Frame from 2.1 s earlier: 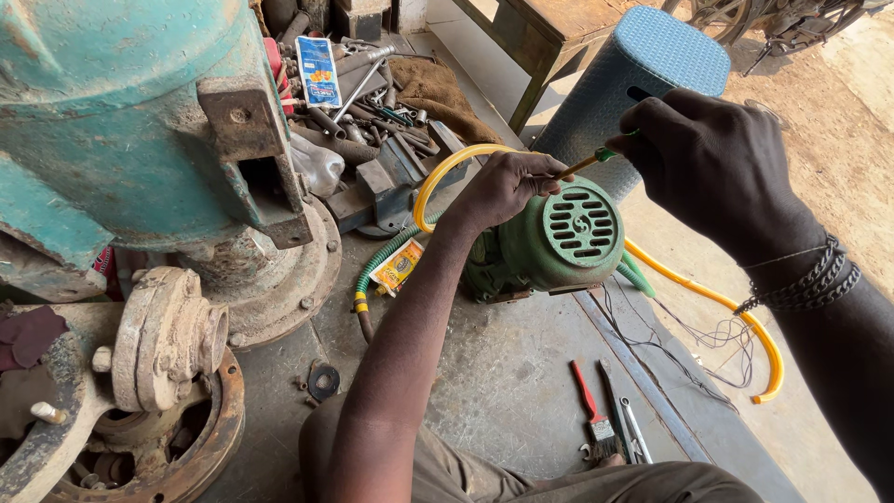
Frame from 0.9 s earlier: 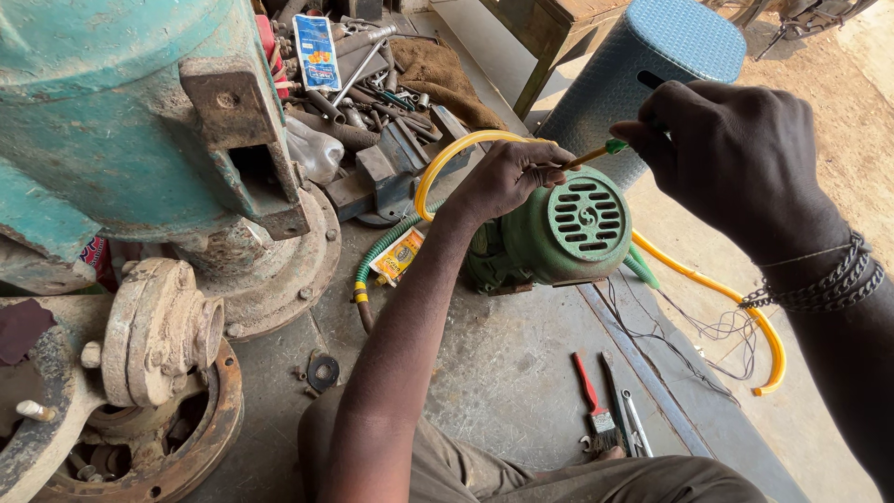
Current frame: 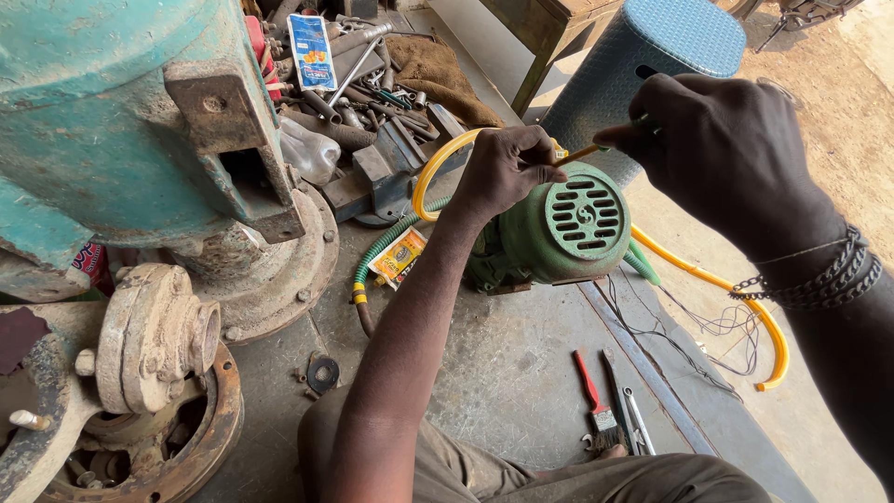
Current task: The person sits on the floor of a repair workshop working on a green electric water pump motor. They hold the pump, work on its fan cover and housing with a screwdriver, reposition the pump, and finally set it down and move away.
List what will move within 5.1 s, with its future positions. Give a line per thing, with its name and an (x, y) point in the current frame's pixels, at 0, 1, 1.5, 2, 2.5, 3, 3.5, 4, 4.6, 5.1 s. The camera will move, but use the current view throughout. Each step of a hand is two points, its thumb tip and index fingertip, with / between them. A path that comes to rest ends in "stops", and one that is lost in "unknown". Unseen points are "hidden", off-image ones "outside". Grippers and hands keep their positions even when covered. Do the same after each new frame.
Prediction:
green-handled screwdriver: (601, 145) (610, 147) (618, 144) (577, 154) (561, 156) (570, 152) (586, 149) (581, 153) (595, 153) (597, 150)
left hand: (568, 176)/(552, 161) (575, 174)/(588, 150) (570, 171)/(580, 155) (549, 165)/(560, 157) (558, 200)/(523, 166) (574, 198)/(536, 165) stops
right hand: (611, 138)/(651, 123) (639, 138)/(682, 131) (641, 139)/(695, 155) (608, 144)/(634, 149) (610, 149)/(614, 149) (624, 134)/(611, 128) (620, 143)/(633, 137) (625, 142)/(616, 128) (637, 140)/(645, 146) (642, 144)/(654, 146)

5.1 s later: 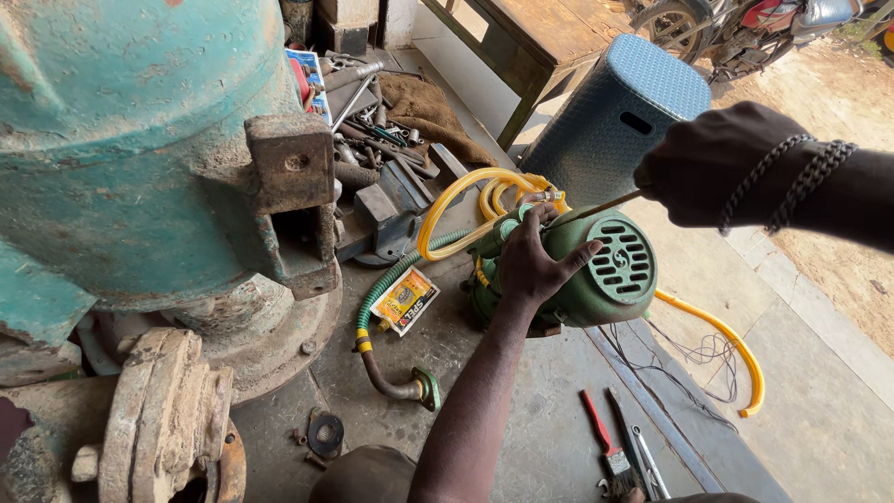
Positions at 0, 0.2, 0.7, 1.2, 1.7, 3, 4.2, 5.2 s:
green-handled screwdriver: (623, 198) (638, 201) (628, 200) (635, 201) (631, 202) (642, 206) (634, 208) (609, 206)
right hand: (669, 195)/(681, 197) (664, 198)/(678, 197) (653, 202)/(673, 201) (640, 196)/(670, 209) (660, 201)/(659, 209) (672, 192)/(671, 201) (663, 212)/(679, 226) (654, 196)/(646, 177)

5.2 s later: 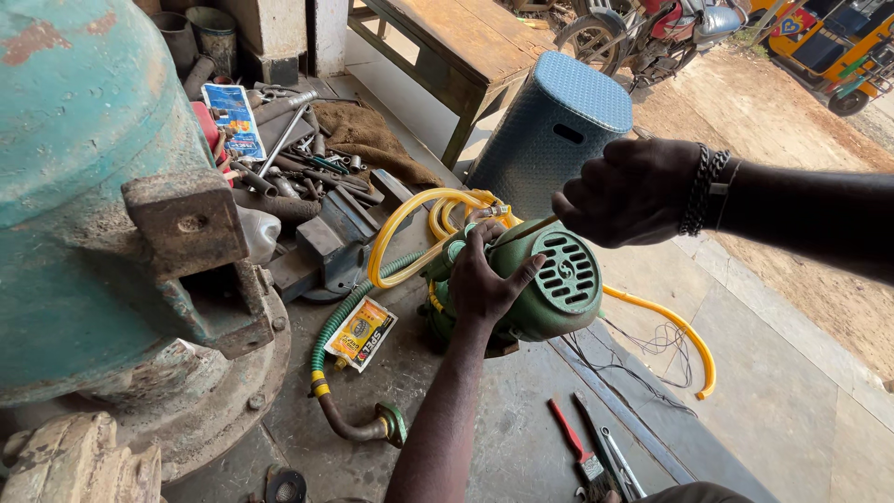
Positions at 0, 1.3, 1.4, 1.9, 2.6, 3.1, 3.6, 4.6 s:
green-handled screwdriver: (550, 219) (570, 218) (573, 216) (567, 223) (566, 219) (549, 219) (620, 215) (662, 291)
left hand: (543, 258)/(492, 223) (543, 256)/(491, 221) (543, 255)/(492, 221) (543, 256)/(492, 223) (542, 257)/(491, 223) (542, 256)/(490, 222) (571, 256)/(554, 208) (638, 299)/(640, 288)
right hand: (591, 206)/(580, 188) (592, 201)/(598, 205) (594, 212)/(600, 211) (598, 215)/(611, 215) (592, 219)/(608, 218) (575, 218)/(590, 203) (647, 215)/(660, 206) (684, 285)/(702, 289)

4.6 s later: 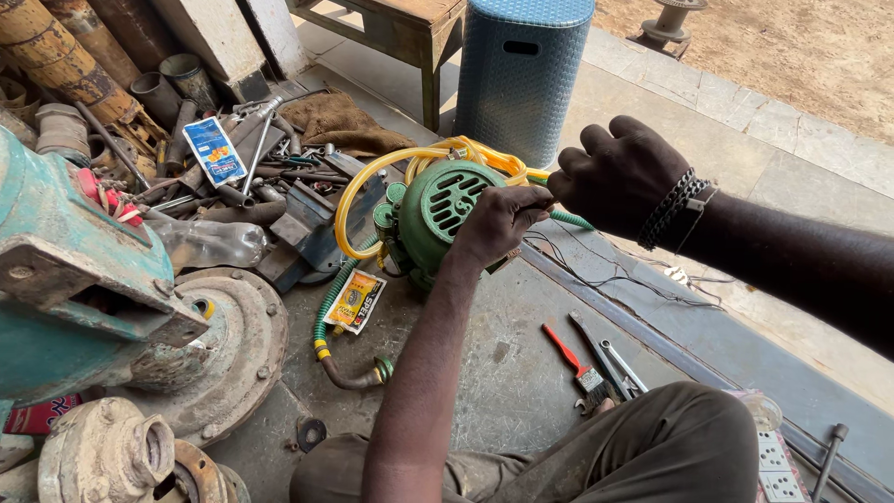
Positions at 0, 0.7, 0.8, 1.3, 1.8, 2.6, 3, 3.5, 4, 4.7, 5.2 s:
green-handled screwdriver: (553, 198) (553, 211) (557, 202) (551, 194) (549, 198) (482, 56) (495, 69) (487, 74) (482, 71) (490, 138) (498, 124)
left hand: (553, 210)/(555, 198) (551, 215)/(557, 204) (554, 215)/(561, 199) (556, 207)/(555, 198) (553, 210)/(552, 200) (468, 165)/(463, 165) (463, 173)/(453, 159) (473, 171)/(447, 129) (473, 168)/(454, 139) (488, 154)/(488, 150) (479, 212)/(475, 172)
right hand: (575, 186)/(591, 185) (575, 200)/(591, 182) (593, 187)/(622, 186) (576, 176)/(598, 171) (565, 187)/(599, 187) (495, 110)/(502, 95) (498, 122)/(499, 93) (495, 128)/(482, 98) (487, 128)/(484, 104) (524, 109)/(541, 99) (520, 102)/(546, 85)

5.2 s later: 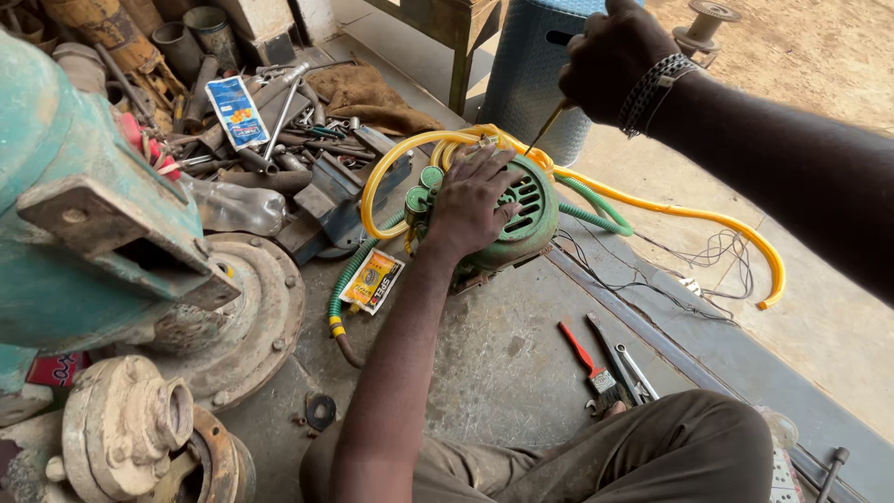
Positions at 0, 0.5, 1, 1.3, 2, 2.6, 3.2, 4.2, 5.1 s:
green electric water pump: (489, 214) (493, 214) (488, 214) (485, 214) (486, 211) (486, 214) (493, 217) (504, 233) (526, 282)
green-handled screwdriver: (555, 115) (570, 162) (522, 213) (515, 213) (513, 213) (522, 211) (666, 328) (674, 378) (674, 378)
left hand: (519, 203)/(520, 162) (520, 206)/(525, 204) (532, 215)/(525, 198) (541, 222)/(529, 199) (543, 217)/(530, 195) (547, 214)/(532, 199) (538, 217)/(525, 169) (512, 211)/(471, 173) (500, 294)/(452, 261)
right hand: (581, 95)/(613, 80) (596, 155)/(657, 144) (549, 221)/(570, 225) (537, 224)/(561, 220) (540, 216)/(560, 211) (561, 221)/(593, 225) (689, 332)/(689, 337) (536, 218)/(561, 186) (596, 282)/(599, 262)

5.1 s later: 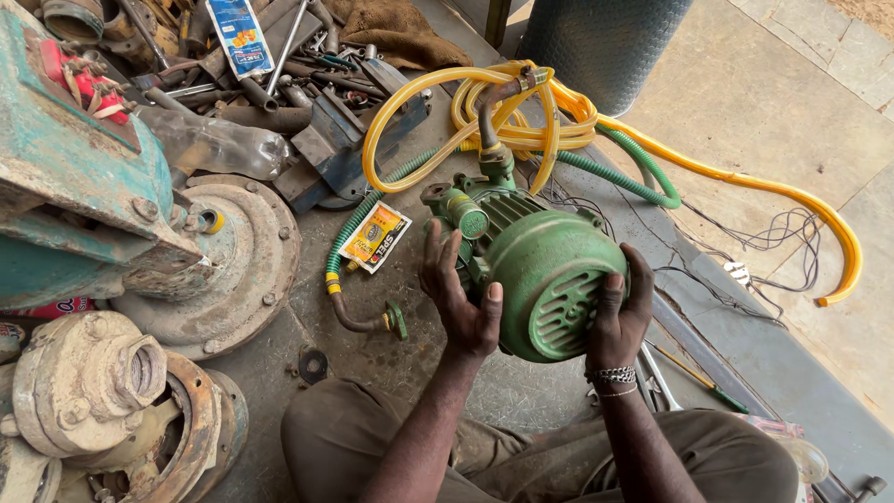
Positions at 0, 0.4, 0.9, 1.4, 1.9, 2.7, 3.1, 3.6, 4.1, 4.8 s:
green electric water pump: (531, 263) (531, 284) (537, 300) (525, 295) (490, 265) (491, 246) (492, 226) (489, 214) stops
thin black power cord: (677, 270) (677, 270) (677, 270) (677, 270) (677, 270) (677, 270) (677, 270) (604, 244) (555, 142) (709, 195)
left hand: (492, 280)/(444, 234) (489, 285)/(432, 264) (506, 325)/(444, 285) (516, 338)/(467, 291) (494, 320)/(438, 286) (437, 184)/(420, 162) (432, 229)/(389, 210) (437, 234)/(392, 220) stops
right hand: (613, 273)/(623, 248) (636, 336)/(630, 294) (660, 367)/(633, 327) (653, 364)/(619, 349) (603, 305)/(579, 302) (542, 284)/(573, 273) (562, 212)/(573, 186) (560, 186)/(555, 178) (560, 137)/(555, 142) (755, 128)/(736, 124)

